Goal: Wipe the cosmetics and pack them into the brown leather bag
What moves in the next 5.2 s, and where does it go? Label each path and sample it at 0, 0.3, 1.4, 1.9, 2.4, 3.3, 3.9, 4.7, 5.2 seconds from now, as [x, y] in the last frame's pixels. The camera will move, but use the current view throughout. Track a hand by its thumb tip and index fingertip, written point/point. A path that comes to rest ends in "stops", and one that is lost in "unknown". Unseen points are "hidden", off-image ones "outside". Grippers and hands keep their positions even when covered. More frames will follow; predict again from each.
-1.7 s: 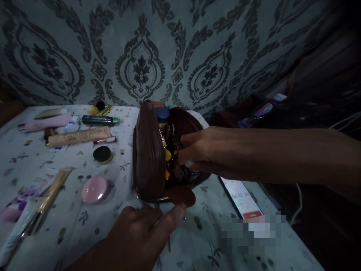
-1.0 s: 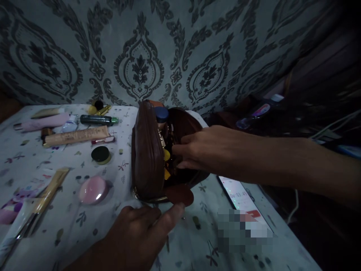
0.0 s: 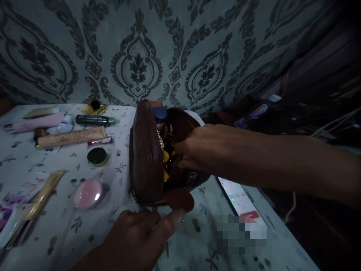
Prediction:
white wipe: hidden hidden hidden [171, 243] [169, 244] [92, 235] [21, 253] [1, 263] [80, 162]
small bottle with white cap: [188, 162] [188, 165] hidden [189, 171] stops
left hand: [166, 236]/[181, 211] [167, 238]/[181, 213] [154, 234]/[181, 214] [168, 236]/[188, 215] [166, 237]/[188, 217] [77, 253]/[94, 231] outside/[11, 247] outside/[17, 222] [81, 143]/[90, 137]
right hand: [182, 161]/[184, 164] [191, 167]/[190, 167] [174, 187]/[181, 191] [185, 143]/[182, 149] unknown

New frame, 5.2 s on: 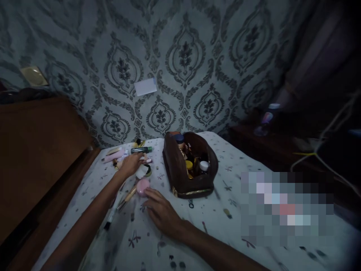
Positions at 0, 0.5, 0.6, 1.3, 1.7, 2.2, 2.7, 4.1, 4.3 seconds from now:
white wipe: [141, 172] [147, 165] [147, 165] [157, 212] [169, 214] [153, 204] [160, 197] [159, 202] [156, 203]
small lip gloss tube with silver cap: [147, 160] [151, 169] [152, 171] [159, 188] [158, 197] [155, 209] hidden [168, 192] [165, 196]
left hand: [142, 160]/[144, 158] [150, 161]/[150, 159] [148, 158]/[149, 156] [154, 187]/[152, 180] [167, 202]/[168, 190] [153, 192]/[154, 189] [155, 190]/[157, 184] [158, 197]/[161, 191] [156, 195]/[157, 200]
right hand: [150, 209]/[142, 207] [152, 207]/[144, 204] [153, 205]/[145, 200] [157, 206]/[159, 191] [162, 209]/[158, 198] [155, 219]/[156, 223] [157, 207]/[158, 196] [160, 203]/[167, 191] [159, 206]/[165, 198]

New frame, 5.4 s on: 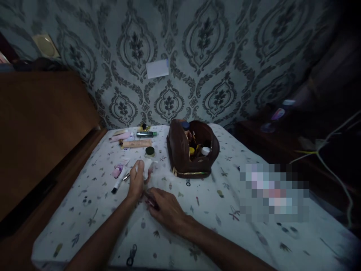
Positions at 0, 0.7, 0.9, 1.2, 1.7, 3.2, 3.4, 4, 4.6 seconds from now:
white wipe: [146, 168] [150, 167] [148, 168] [151, 168] [150, 176] [140, 161] [143, 162] [151, 165] [152, 167]
small lip gloss tube with silver cap: [151, 200] [153, 185] [159, 176] [195, 125] hidden hidden hidden hidden hidden
round pink jar: [148, 164] [148, 164] [148, 164] [148, 164] [148, 164] [148, 164] [148, 164] [151, 169] [153, 173]
left hand: [141, 161]/[141, 162] [147, 165]/[144, 162] [146, 163]/[147, 166] [153, 165]/[152, 170] [158, 170]/[158, 169] [139, 161]/[140, 154] unknown
right hand: [151, 207]/[147, 199] [152, 198]/[150, 183] [160, 188]/[156, 178] [196, 132]/[195, 129] [188, 131]/[190, 127] [148, 172]/[158, 182] [149, 175]/[157, 186] [154, 173]/[158, 179] [155, 182]/[152, 170]

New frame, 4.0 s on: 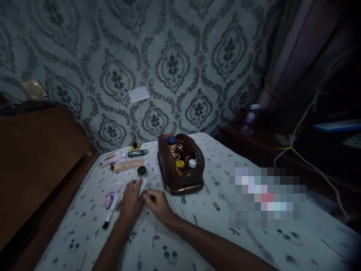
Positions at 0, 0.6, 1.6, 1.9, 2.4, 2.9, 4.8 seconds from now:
white wipe: [143, 186] [143, 189] [136, 204] [138, 205] [136, 198] [139, 198] [144, 198]
left hand: [142, 191]/[143, 180] [142, 189]/[144, 186] [136, 182]/[139, 192] [137, 182]/[143, 189] [136, 184]/[140, 195] [136, 185]/[142, 183] [147, 197]/[150, 202]
right hand: [146, 195]/[150, 202] [148, 205]/[145, 192] [139, 204]/[143, 188] [142, 199]/[147, 184] [143, 198]/[146, 182] [140, 202]/[143, 187] [173, 151]/[174, 148]

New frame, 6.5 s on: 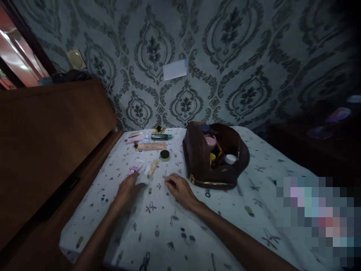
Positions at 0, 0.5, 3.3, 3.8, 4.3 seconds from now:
white wipe: [141, 181] hidden [168, 183] [166, 187] hidden
green jar with black lid: [165, 155] [165, 151] [173, 172] stops
left hand: [141, 182]/[141, 175] [168, 159]/[170, 151] [169, 165]/[174, 171] [170, 168]/[171, 174] unknown
right hand: [169, 183]/[165, 185] [170, 183]/[167, 184] [171, 175]/[175, 167] [168, 180]/[171, 169] [168, 180]/[171, 167]

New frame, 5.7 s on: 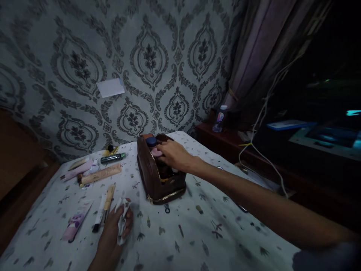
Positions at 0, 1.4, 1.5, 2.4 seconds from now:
yellow container with black cap: [109, 150] [109, 148] [109, 147] [125, 170]
left hand: [127, 203]/[128, 203] [109, 145]/[104, 145] [112, 147]/[106, 146] [129, 166]/[125, 165]
right hand: [159, 157]/[159, 152] [116, 212]/[122, 214] [116, 213]/[121, 216] [111, 211]/[123, 214]

